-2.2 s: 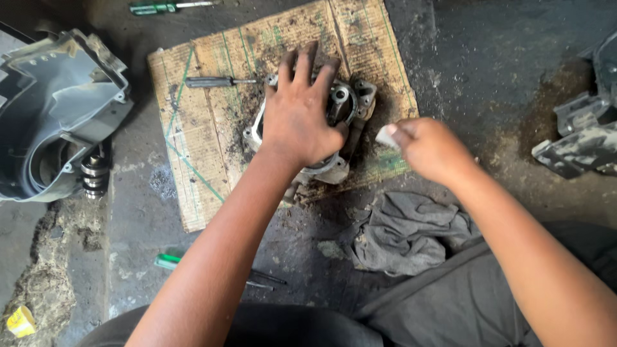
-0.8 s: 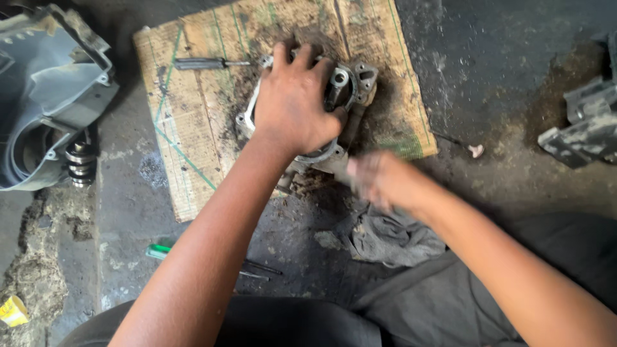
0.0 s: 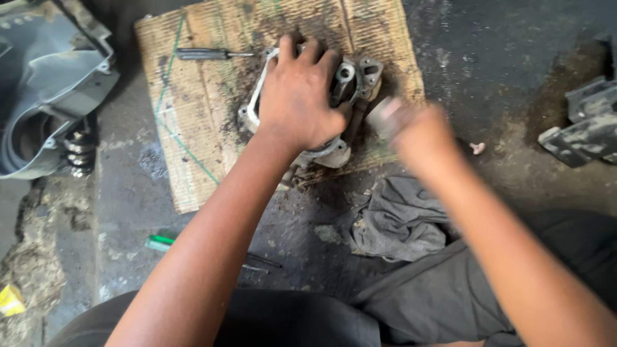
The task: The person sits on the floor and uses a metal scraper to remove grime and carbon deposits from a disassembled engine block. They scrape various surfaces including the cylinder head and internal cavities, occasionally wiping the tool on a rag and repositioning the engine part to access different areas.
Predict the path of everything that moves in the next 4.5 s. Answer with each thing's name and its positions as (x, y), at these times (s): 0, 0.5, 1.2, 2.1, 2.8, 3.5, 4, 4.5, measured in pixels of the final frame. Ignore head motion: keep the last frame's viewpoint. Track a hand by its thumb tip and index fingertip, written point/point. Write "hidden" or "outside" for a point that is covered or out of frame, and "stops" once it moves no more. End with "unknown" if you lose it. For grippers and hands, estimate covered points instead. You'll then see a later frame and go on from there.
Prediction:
flat metal scraper: (384, 118) (391, 110) (351, 171) (362, 167) (380, 148) (370, 166) (363, 160) (389, 152)
left hand: (345, 108)/(330, 57) (341, 112)/(330, 61) (344, 110)/(331, 69) (347, 108)/(332, 65) (346, 109)/(330, 75) (346, 109)/(330, 71) stops
right hand: (376, 111)/(377, 136) (403, 115)/(392, 108) (344, 185)/(350, 171) (349, 178)/(357, 164) (364, 159)/(386, 154) (358, 180)/(367, 167) (369, 169)/(370, 159) (371, 163)/(383, 156)

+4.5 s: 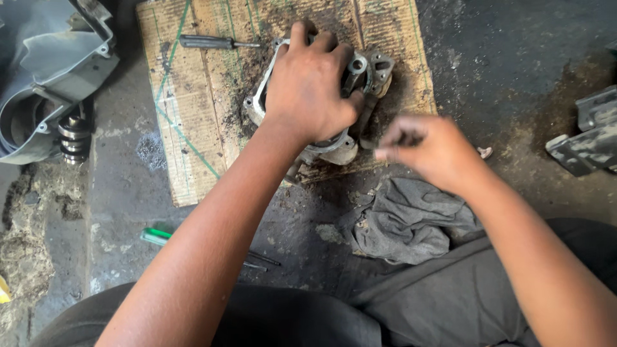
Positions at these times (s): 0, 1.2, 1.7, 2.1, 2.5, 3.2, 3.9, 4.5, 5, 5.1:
flat metal scraper: (395, 143) (375, 162) (367, 166) (365, 156) (370, 157) (373, 158) (381, 140) (371, 146) (416, 113) (418, 109)
left hand: (355, 96)/(338, 53) (356, 91)/(344, 54) (354, 91)/(341, 54) (356, 89)/(342, 52) (357, 91)/(345, 49) (359, 86)/(345, 52) (359, 86)/(342, 48) (358, 83)/(341, 46) (355, 150)/(354, 41) (354, 147)/(348, 51)
right hand: (377, 154)/(389, 146) (360, 166)/(367, 153) (349, 167)/(362, 160) (365, 170)/(370, 154) (367, 165)/(372, 154) (361, 162)/(370, 152) (356, 143)/(364, 140) (349, 159)/(368, 156) (406, 121)/(422, 89) (408, 119)/(423, 89)

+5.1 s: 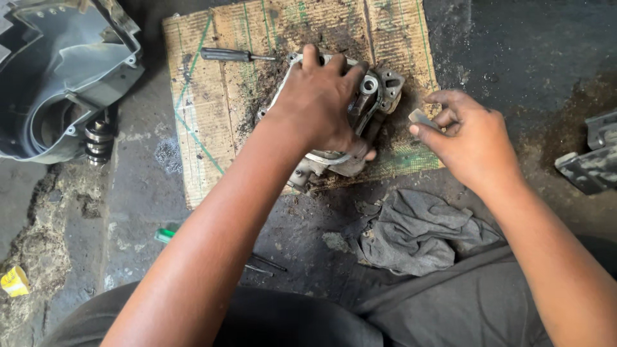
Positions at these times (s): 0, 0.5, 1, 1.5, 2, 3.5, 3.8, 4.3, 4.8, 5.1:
metal engine cylinder head: (330, 119) (313, 109) (282, 108) (292, 109) (312, 94) (312, 101) stops
flat metal scraper: (424, 121) (423, 123) (429, 119) (420, 116) (387, 144) (360, 130) (356, 141) (364, 132) (366, 128) (356, 138)
left hand: (362, 158)/(356, 66) (333, 74)/(311, 83) (299, 123)/(266, 5) (308, 106)/(275, 49) (348, 136)/(318, 9) (319, 129)/(323, 26) (322, 130)/(324, 30) (321, 127)/(326, 28) (323, 127)/(326, 30) (319, 128)/(325, 25)
right hand: (415, 131)/(429, 102) (415, 132)/(431, 98) (417, 130)/(431, 100) (409, 129)/(421, 105) (375, 156)/(377, 135) (377, 140)/(366, 133) (371, 147)/(365, 139) (386, 139)/(371, 127) (385, 137)/(372, 125) (375, 150)/(365, 141)

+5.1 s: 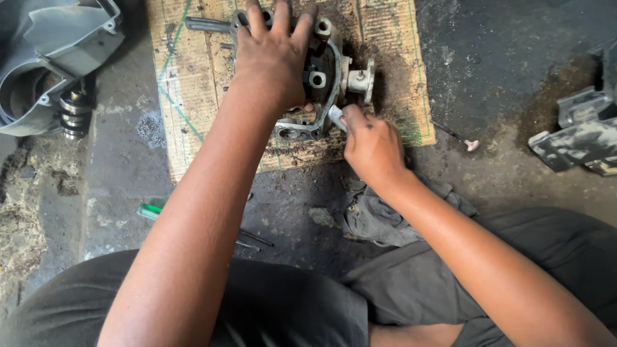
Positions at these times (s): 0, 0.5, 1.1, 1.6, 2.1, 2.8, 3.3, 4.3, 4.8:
metal engine cylinder head: (299, 77) (298, 77) (293, 72) (290, 71) (295, 68) (290, 69) (290, 69) (312, 128) (325, 83)
flat metal scraper: (338, 119) (355, 100) (348, 104) (368, 89) (351, 98) (329, 124) (337, 115) outside (347, 101)
left hand: (302, 107)/(308, 2) (307, 109)/(312, 4) (303, 103)/(309, 3) (296, 100)/(309, 7) (299, 106)/(307, 0) (299, 103)/(305, 5) (300, 102)/(306, 9) (296, 116)/(295, 4) (312, 106)/outside
right hand: (356, 130)/(346, 121) (364, 105)/(361, 106) (351, 112)/(350, 118) (358, 106)/(354, 108) (357, 98)/(353, 94) (335, 131)/(338, 126) (340, 119)/(342, 120) outside/(609, 321) (353, 106)/(354, 102)

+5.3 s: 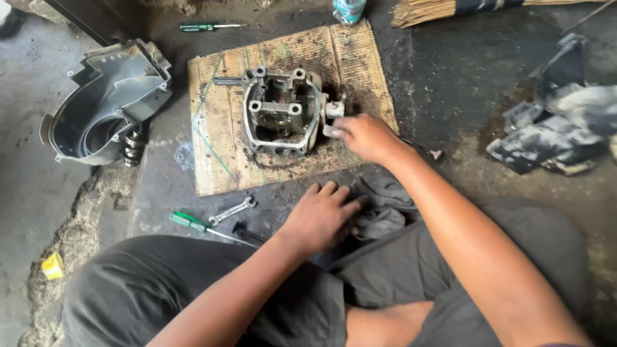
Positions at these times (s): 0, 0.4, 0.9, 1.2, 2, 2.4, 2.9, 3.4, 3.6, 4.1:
metal engine cylinder head: (283, 113) (283, 113) (283, 113) (283, 113) (299, 91) stops
flat metal scraper: (334, 132) (389, 103) (375, 110) (354, 126) (329, 129) (331, 134) (327, 138) (328, 140) (330, 133) (338, 125)
plain grey rag: (379, 207) (305, 151) (513, 160) hidden hidden hidden hidden hidden hidden hidden
left hand: (343, 222)/(353, 201) (267, 139)/(272, 143) (560, 208)/(571, 172) (571, 246)/(579, 194) (318, 78)/(300, 52) (311, 76)/(299, 52) (311, 76)/(298, 49) (310, 79)/(298, 51) (309, 79)/(297, 51) (328, 92)/(300, 53)
right hand: (337, 133)/(334, 129) (397, 114)/(389, 103) (380, 118)/(377, 116) (357, 129)/(358, 125) (332, 137)/(339, 135) (334, 132)/(337, 134) (331, 134)/(333, 136) (327, 138)/(332, 136) (329, 140)/(335, 142) (336, 135)/(340, 141)

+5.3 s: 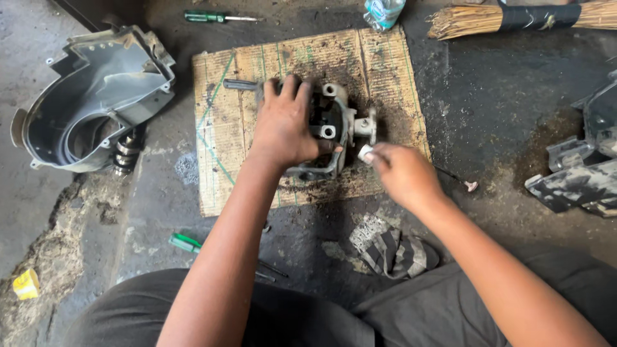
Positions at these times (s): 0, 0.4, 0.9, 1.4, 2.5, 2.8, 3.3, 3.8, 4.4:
metal engine cylinder head: (310, 131) (303, 135) (302, 140) (301, 140) (297, 137) (299, 136) (303, 137) (306, 135) (314, 126)
flat metal scraper: (367, 154) (379, 147) (359, 163) (364, 154) (381, 133) (383, 124) (398, 109) (393, 107) (371, 118)
left hand: (335, 151)/(303, 82) (333, 124)/(271, 101) (325, 114)/(261, 106) (331, 131)/(273, 90) (296, 89)/(263, 60) (325, 128)/(265, 62) (304, 123)/(251, 90) (280, 123)/(286, 112) (360, 119)/(289, 64)
right hand: (373, 161)/(372, 157) (382, 148)/(384, 142) (363, 165)/(366, 161) (367, 158)/(370, 153) (384, 144)/(377, 128) (384, 133)/(379, 118) (397, 116)/(400, 93) (398, 113)/(398, 115) (380, 126)/(374, 109)

